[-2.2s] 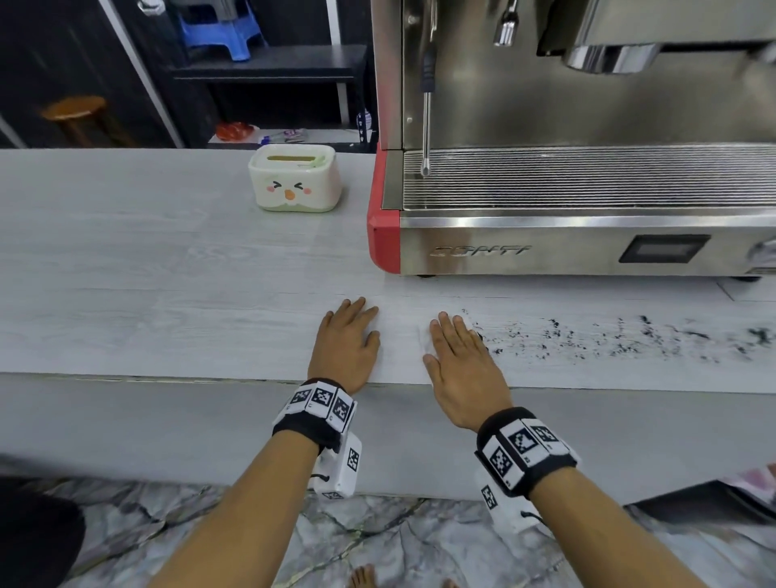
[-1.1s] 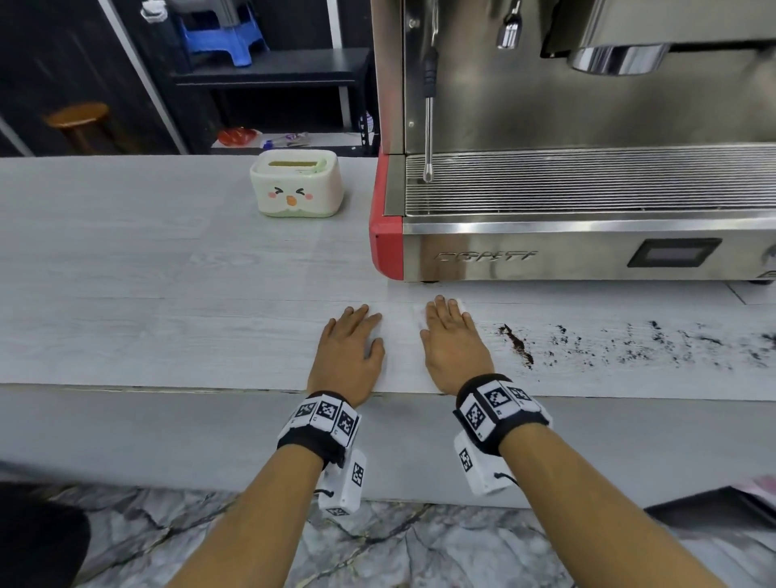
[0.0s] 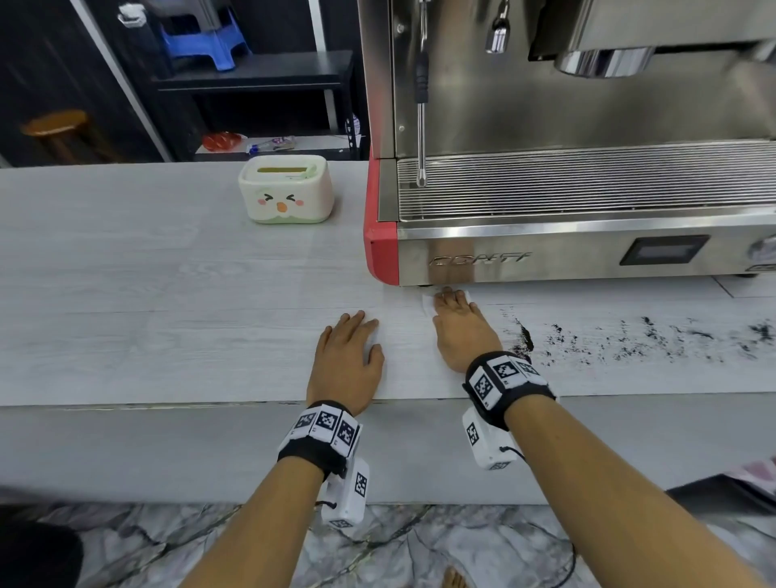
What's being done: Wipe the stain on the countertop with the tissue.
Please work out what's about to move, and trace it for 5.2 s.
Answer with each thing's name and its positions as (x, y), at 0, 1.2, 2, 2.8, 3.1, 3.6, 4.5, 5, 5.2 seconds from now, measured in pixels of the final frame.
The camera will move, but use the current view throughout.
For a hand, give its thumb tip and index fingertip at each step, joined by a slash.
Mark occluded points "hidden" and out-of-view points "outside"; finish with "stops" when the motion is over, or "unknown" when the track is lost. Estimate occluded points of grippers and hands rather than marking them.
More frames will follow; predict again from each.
white tissue: (441, 304) (531, 340) (478, 319) (525, 313) (495, 335) (569, 340) (577, 340) (628, 331) (579, 319)
left hand: (374, 343)/(373, 315) (429, 342)/(428, 313) (445, 336)/(443, 308) (445, 338)/(442, 310) (444, 337)/(442, 310) (445, 337)/(443, 312) (517, 339)/(509, 311) stops
right hand: (443, 318)/(440, 291) (525, 365)/(515, 330) (471, 334)/(468, 304) (528, 325)/(526, 292) (494, 355)/(487, 328) (559, 360)/(548, 325) (584, 364)/(561, 332) (629, 347)/(614, 316) (581, 335)/(570, 305)

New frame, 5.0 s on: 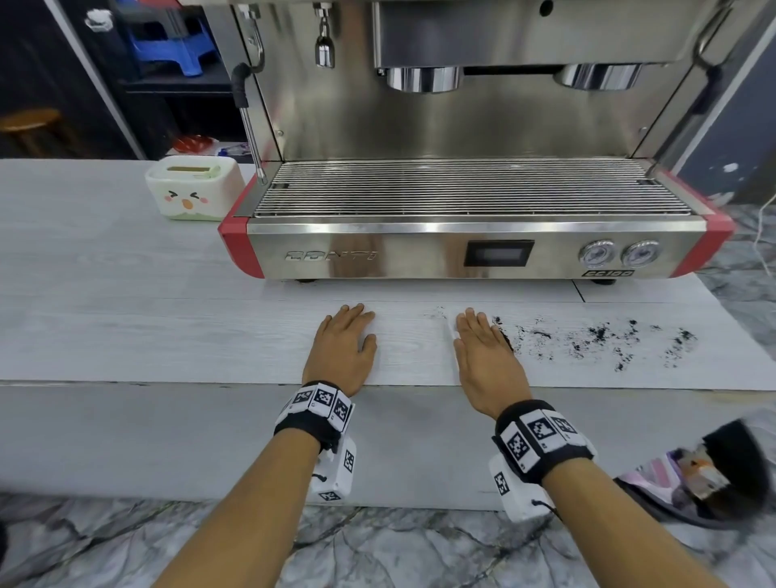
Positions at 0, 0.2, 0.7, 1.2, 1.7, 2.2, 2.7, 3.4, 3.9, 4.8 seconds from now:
white tissue: (467, 327) (422, 314) (426, 306) (484, 307) (430, 334) (461, 329) (455, 339) (525, 326) (476, 316) (491, 322)
left hand: (368, 332)/(370, 308) (370, 332)/(371, 306) (369, 332)/(371, 307) (368, 333)/(370, 308) (369, 333)/(370, 308) (369, 333)/(371, 309) (416, 341)/(417, 313) (426, 340)/(428, 315) (446, 333)/(444, 307) (447, 334)/(445, 309)
right hand: (461, 341)/(460, 314) (418, 329)/(419, 302) (416, 323)/(422, 295) (483, 319)/(483, 297) (428, 349)/(425, 323) (460, 345)/(459, 316) (455, 356)/(451, 331) (523, 337)/(518, 312) (470, 330)/(472, 301) (487, 330)/(484, 304)

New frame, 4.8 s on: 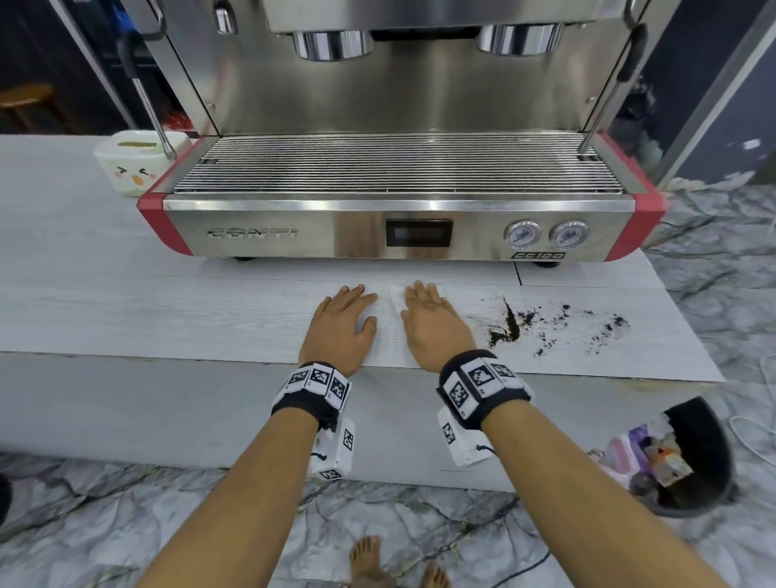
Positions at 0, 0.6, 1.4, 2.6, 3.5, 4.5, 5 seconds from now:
white tissue: (416, 303) (483, 287) (475, 323) (517, 322) hidden (494, 315) (558, 315)
left hand: (370, 314)/(373, 289) (369, 315)/(372, 291) (369, 315)/(372, 290) (413, 322)/(415, 295) (415, 323)/(415, 296) (436, 321)/(436, 292) (452, 323)/(450, 297)
right hand: (408, 311)/(412, 285) (481, 303)/(484, 278) (466, 340)/(472, 309) (513, 339)/(513, 309) (469, 321)/(467, 292) (481, 334)/(476, 306) (544, 338)/(532, 306)

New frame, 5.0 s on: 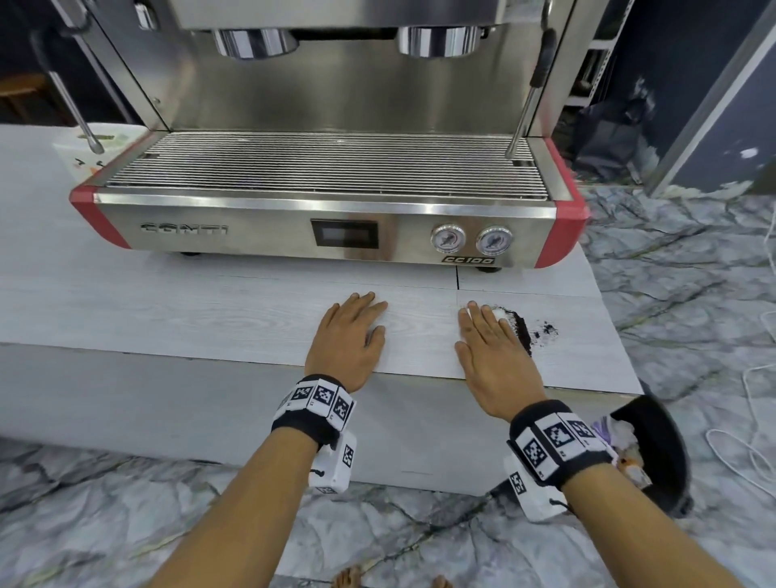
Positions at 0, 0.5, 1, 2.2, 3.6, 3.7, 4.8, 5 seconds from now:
white tissue: (484, 321) (455, 327) (523, 330) hidden (484, 326) (502, 327) (542, 319) (520, 318)
left hand: (378, 325)/(383, 299) (402, 324)/(404, 295) (408, 328)/(410, 301) (407, 328)/(410, 301) (407, 327)/(409, 299) (407, 327)/(409, 299) (475, 318)/(475, 289) (472, 318)/(471, 289)
right hand: (464, 344)/(464, 311) (440, 346)/(440, 315) (506, 350)/(503, 317) (480, 309)/(487, 284) (466, 348)/(466, 313) (484, 348)/(484, 313) (537, 338)/(523, 301) (506, 337)/(493, 302)

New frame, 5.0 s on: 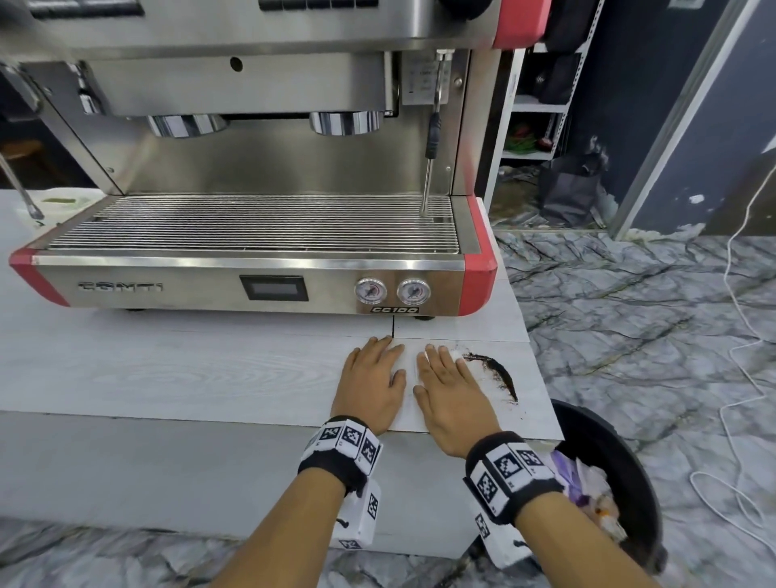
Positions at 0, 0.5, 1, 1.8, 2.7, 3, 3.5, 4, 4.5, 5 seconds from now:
white tissue: (441, 365) (454, 353) (460, 343) (462, 374) (522, 349) (525, 336) (442, 349) (517, 335) (487, 340) (530, 332)
right hand: (423, 385)/(421, 350) (439, 365)/(440, 334) (443, 355)/(448, 326) (447, 396)/(447, 358) (515, 364)/(512, 335) (508, 348)/(504, 321) (436, 364)/(437, 334) (507, 347)/(509, 322) (485, 352)/(482, 326) (510, 347)/(508, 321)

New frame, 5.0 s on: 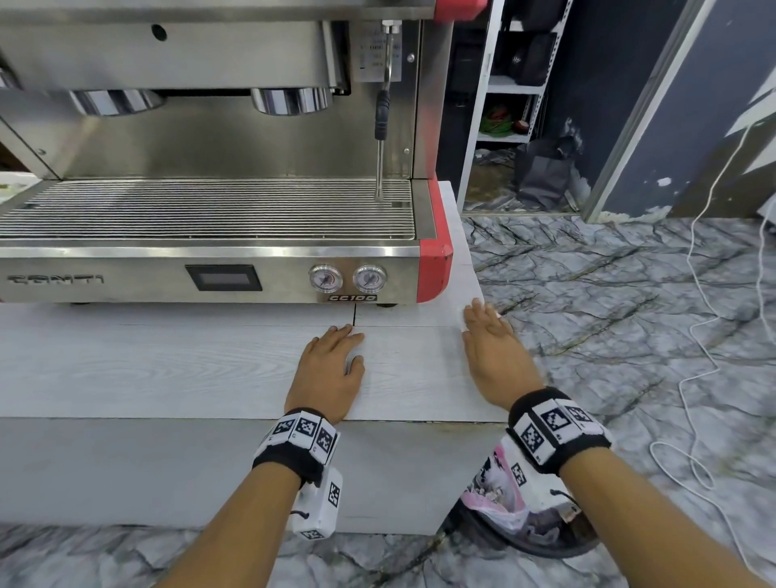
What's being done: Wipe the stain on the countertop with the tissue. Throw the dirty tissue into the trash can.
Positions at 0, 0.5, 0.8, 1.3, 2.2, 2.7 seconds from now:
white tissue: (487, 318) (434, 371) (484, 368) (514, 371) (568, 415) (522, 459)
left hand: (356, 354)/(360, 329) (356, 356)/(360, 330) (359, 359)/(365, 334) (514, 356)/(515, 356) (546, 398)/(548, 395) (504, 443)/(503, 445)
right hand: (467, 333)/(467, 307) (427, 393)/(426, 367) (477, 389)/(473, 355) (523, 373)/(506, 345) (571, 402)/(567, 392) (521, 442)/(523, 439)

